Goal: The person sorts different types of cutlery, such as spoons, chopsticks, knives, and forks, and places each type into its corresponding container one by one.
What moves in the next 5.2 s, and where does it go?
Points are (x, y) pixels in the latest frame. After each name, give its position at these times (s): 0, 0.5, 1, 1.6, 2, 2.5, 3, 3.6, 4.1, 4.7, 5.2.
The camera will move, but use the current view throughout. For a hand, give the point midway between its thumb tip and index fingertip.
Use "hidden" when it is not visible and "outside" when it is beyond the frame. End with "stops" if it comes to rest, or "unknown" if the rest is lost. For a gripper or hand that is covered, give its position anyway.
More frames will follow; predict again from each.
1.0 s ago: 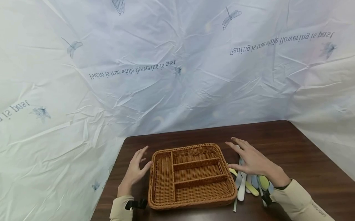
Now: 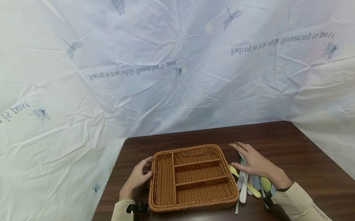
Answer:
yellow plastic fork: (248, 186) (248, 186) (248, 186) (248, 186) (247, 185) (246, 179) (241, 172) (242, 166) (239, 164) (233, 165) (227, 166)
right hand: (234, 156) (235, 156) (232, 164) (231, 169) (231, 169) (233, 167) (233, 162) (233, 155) (229, 153) (221, 154) (215, 158)

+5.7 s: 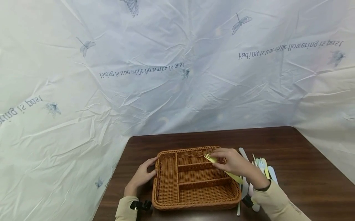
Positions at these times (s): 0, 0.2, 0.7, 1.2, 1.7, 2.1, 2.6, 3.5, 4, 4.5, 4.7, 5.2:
yellow plastic fork: (224, 169) (221, 171) (215, 176) (211, 189) (209, 192) stops
right hand: (213, 162) (210, 165) (205, 172) (202, 182) (206, 177) (214, 168) (228, 156) (252, 150) (254, 156) (255, 161) stops

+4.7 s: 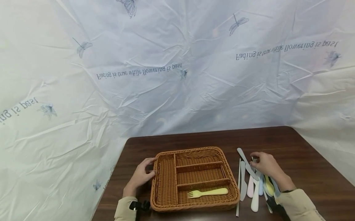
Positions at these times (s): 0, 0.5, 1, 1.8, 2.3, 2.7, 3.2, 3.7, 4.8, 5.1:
pink plastic fork: (251, 181) (251, 181) (250, 183) (252, 183) (252, 178) (250, 176) (250, 173) (245, 170) (229, 166) (226, 166)
right hand: (254, 161) (255, 163) (253, 165) (253, 164) (252, 157) (250, 155) (245, 151) (238, 148) (222, 145) (219, 146)

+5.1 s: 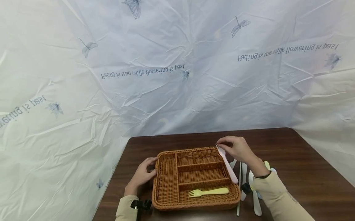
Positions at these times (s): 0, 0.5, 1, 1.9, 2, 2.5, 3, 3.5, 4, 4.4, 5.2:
pink plastic fork: (227, 164) (222, 169) (220, 171) (218, 175) (218, 175) (217, 181) (214, 183) (205, 200) stops
right hand: (221, 146) (215, 153) (212, 156) (209, 162) (209, 163) (207, 168) (205, 174) (206, 172) (211, 168) (217, 165) (236, 157)

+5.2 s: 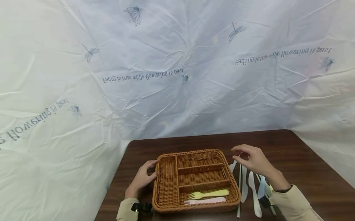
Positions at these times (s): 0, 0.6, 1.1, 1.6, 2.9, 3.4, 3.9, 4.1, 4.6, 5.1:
light blue plastic fork: (262, 184) (262, 184) (262, 184) (262, 184) (262, 184) (262, 184) (263, 177) stops
right hand: (235, 156) (245, 153) (252, 154) (258, 156) (264, 162) (267, 164) (268, 167) stops

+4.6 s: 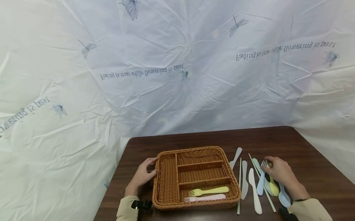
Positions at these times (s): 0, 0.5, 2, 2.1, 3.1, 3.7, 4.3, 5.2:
light blue plastic fork: (262, 177) (263, 180) (259, 173) (258, 172) (248, 163) (241, 158) (235, 157) (228, 158)
right hand: (267, 165) (268, 166) (261, 157) (260, 155) (250, 145) (242, 140) (234, 138) (227, 139)

